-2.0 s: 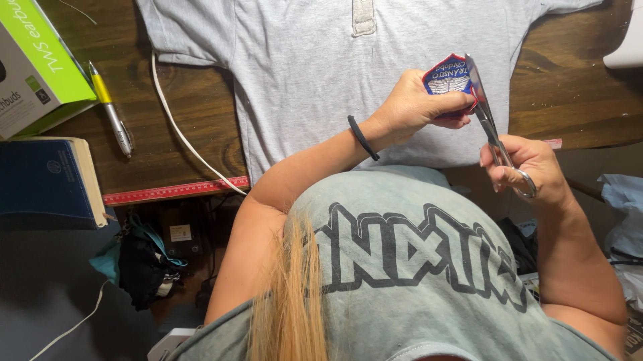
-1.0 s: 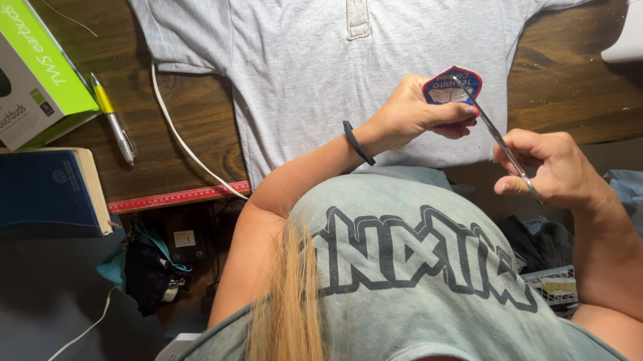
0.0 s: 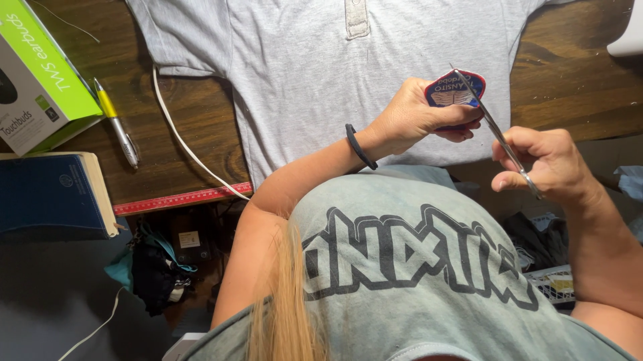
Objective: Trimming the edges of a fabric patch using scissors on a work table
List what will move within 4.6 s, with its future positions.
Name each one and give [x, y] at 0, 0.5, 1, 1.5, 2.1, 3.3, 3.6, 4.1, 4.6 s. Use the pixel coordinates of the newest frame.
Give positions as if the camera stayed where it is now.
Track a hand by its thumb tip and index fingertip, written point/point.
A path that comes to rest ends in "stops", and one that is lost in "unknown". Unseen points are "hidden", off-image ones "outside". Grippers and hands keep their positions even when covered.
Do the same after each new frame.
embroidered fabric patch with red border: [454, 92] [457, 92] [467, 115] [465, 133] [462, 140] [468, 139] [463, 139] stops
metal scissors: [494, 127] [531, 111] [567, 91] [511, 99] [494, 133] [558, 121] [493, 138] stops
left hand: [480, 112]/[477, 111] [481, 108]/[479, 107] [461, 108]/[489, 88] [462, 118]/[466, 115] [462, 127]/[468, 122] [469, 118]/[478, 122] [468, 118]/[474, 121] [468, 125]/[462, 131] [460, 122]/[467, 123]
right hand: [494, 186]/[500, 162] [507, 163]/[491, 145] [487, 119]/[520, 104] [478, 140]/[516, 110] [477, 167]/[518, 144] [507, 140]/[535, 138] [474, 178]/[511, 148] [475, 174]/[521, 150] [469, 169]/[513, 145]

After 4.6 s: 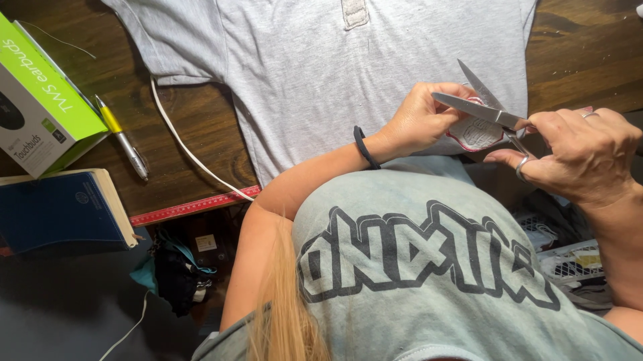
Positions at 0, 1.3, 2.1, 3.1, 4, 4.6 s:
embroidered fabric patch with red border: [475, 127] [469, 124] [466, 129] [467, 130] [459, 133] [455, 116]
metal scissors: [504, 119] [630, 118] [511, 121] [513, 125] [564, 108] [505, 118]
left hand: [472, 108]/[480, 109] [484, 108]/[485, 105] [480, 115]/[487, 111] [477, 121]/[485, 113] [482, 122]/[459, 95] [475, 109]/[477, 110]
right hand: [484, 157]/[531, 129] [599, 105]/[603, 115] [493, 159]/[533, 132] [498, 155]/[540, 132] [491, 138]/[519, 125] [474, 160]/[510, 131]

